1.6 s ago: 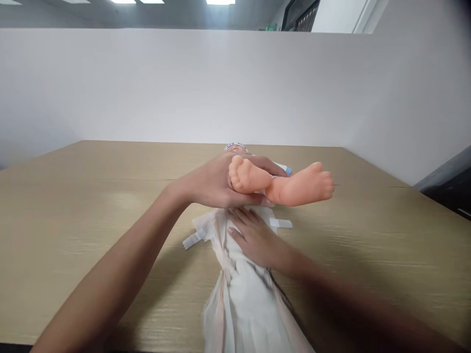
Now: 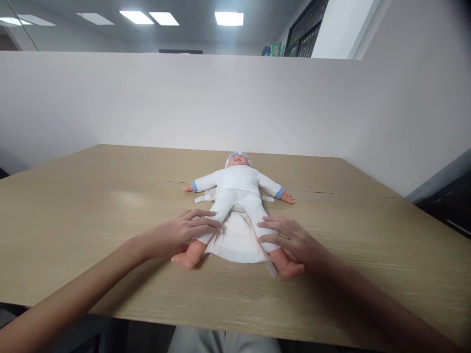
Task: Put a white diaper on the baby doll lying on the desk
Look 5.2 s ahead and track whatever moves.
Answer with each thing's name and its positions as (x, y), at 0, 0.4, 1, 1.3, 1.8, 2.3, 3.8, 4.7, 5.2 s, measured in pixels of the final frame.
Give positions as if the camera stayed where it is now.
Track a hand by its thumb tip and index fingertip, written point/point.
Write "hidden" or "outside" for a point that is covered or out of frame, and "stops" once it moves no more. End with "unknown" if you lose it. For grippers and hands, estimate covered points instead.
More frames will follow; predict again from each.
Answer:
white diaper with orange print: (238, 233) (236, 233) (240, 203) (238, 192) (236, 195) (243, 203) (241, 192) (222, 204) (223, 199)
left hand: (193, 238)/(225, 234) (200, 246)/(227, 238) (226, 187)/(225, 192) (233, 171)/(226, 180) (229, 175)/(219, 189) (259, 186)/(259, 185) (234, 189)/(234, 174) (206, 191)/(194, 203) unknown
right hand: (277, 241)/(261, 242) (271, 255)/(256, 239) (265, 196)/(258, 195) (253, 175)/(250, 182) (262, 191)/(263, 196) (270, 205)/(276, 208) (259, 204)/(250, 188) (213, 199)/(215, 199) (214, 196)/(213, 173)

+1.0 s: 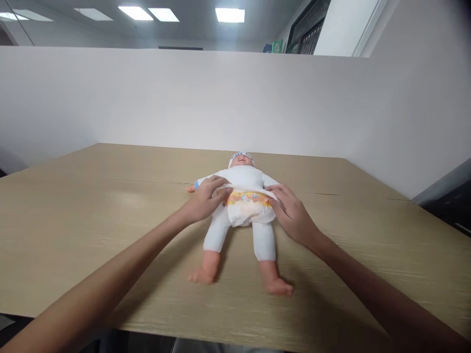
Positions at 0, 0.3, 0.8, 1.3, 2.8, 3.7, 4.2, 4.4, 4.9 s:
white diaper with orange print: (248, 208) (243, 194) (241, 199) (248, 207) (248, 196) (227, 208) (229, 204) (230, 199) (233, 201)
left hand: (231, 189)/(229, 194) (237, 172)/(229, 181) (233, 177)/(222, 191) (264, 188)/(264, 187) (238, 191)/(238, 175) (208, 193)/(196, 205) unknown
right hand: (271, 198)/(263, 198) (257, 176)/(253, 183) (266, 192)/(267, 198) (274, 207)/(280, 210) (264, 207)/(255, 190) (216, 202)/(218, 201) (217, 199)/(215, 174) (224, 181)/(232, 178) (229, 187)/(240, 193)

